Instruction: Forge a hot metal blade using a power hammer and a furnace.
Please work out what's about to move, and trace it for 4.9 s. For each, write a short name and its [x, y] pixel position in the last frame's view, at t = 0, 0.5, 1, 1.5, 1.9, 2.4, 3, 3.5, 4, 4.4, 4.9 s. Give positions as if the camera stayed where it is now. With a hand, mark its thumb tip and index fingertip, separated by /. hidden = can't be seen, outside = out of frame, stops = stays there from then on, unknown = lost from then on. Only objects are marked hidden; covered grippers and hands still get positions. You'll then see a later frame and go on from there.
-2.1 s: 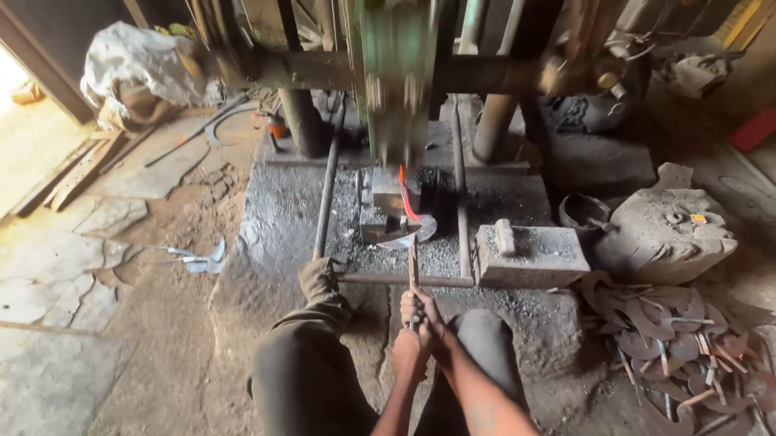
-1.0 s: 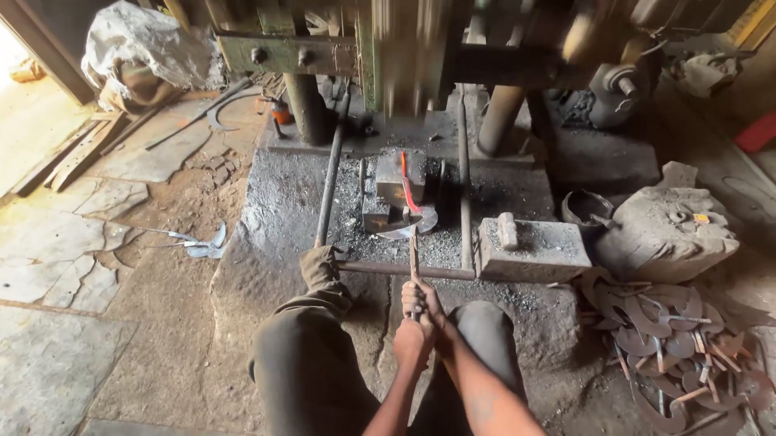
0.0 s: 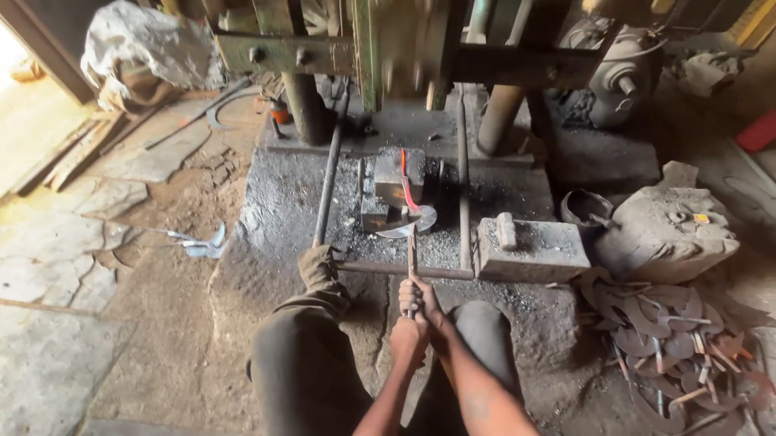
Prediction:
long metal tongs: [412, 266] [424, 269] [418, 269] [429, 266] [424, 269] [412, 266] [430, 269] [413, 249] [409, 236] [408, 235] [409, 246]
curved sickle blade with hot tang: [418, 213] [418, 200] [421, 215] [426, 198] [423, 200] [414, 211] [418, 198] [397, 195] [397, 192] [385, 187] [381, 193]
left hand: [419, 311]/[418, 331] [427, 309]/[430, 340] [428, 312]/[425, 335] [427, 308]/[429, 337] [424, 307]/[429, 339] [422, 311]/[417, 325] [443, 311]/[447, 335] [434, 306]/[432, 314] [429, 283]/[426, 295] [436, 290]/[430, 298] [435, 300]/[431, 304]
right hand: [411, 272]/[415, 285] [412, 279]/[419, 292] [416, 275]/[423, 291] [414, 276]/[419, 290] [411, 278]/[417, 291] [413, 269]/[417, 282] [424, 276]/[425, 291] [408, 259]/[417, 267] [404, 247]/[410, 254] [405, 251]/[410, 256] [405, 263]/[412, 267]

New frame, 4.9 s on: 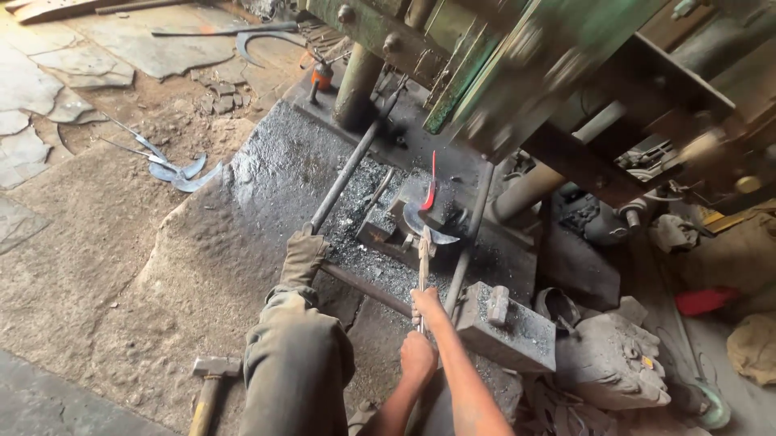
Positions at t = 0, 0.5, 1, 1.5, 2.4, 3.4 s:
long metal tongs: [423, 276] [422, 286] [422, 295] [423, 303] [433, 308] [423, 324]
curved sickle blade with hot tang: [421, 216] [421, 228] [414, 232] [426, 229] [422, 232] [425, 236]
left hand: [427, 340]/[420, 342] [424, 358]/[416, 359] [420, 361]/[412, 364] [412, 364]/[403, 366] [409, 368]/[403, 368] [398, 403]/[391, 394]
right hand: [411, 290]/[416, 298] [408, 304]/[411, 312] [410, 314]/[411, 325] [408, 313]/[415, 329] [417, 313]/[424, 330] [406, 331]/[414, 349]

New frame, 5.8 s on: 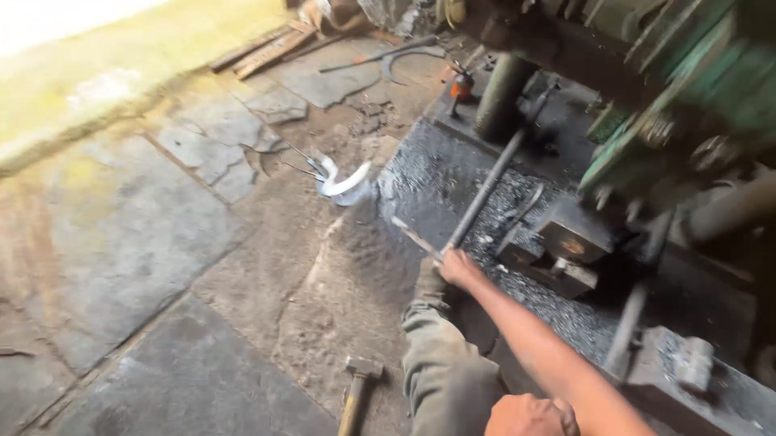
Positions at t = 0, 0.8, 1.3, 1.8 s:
long metal tongs: [427, 247] outside outside outside
power hammer treadle bar: hidden [548, 337] [555, 324] [571, 335]
left hand: [559, 419]/[548, 430] [537, 323]/[534, 305] [547, 328]/[535, 318] [563, 319]/[559, 315]
right hand: [437, 263]/[447, 266] outside unknown

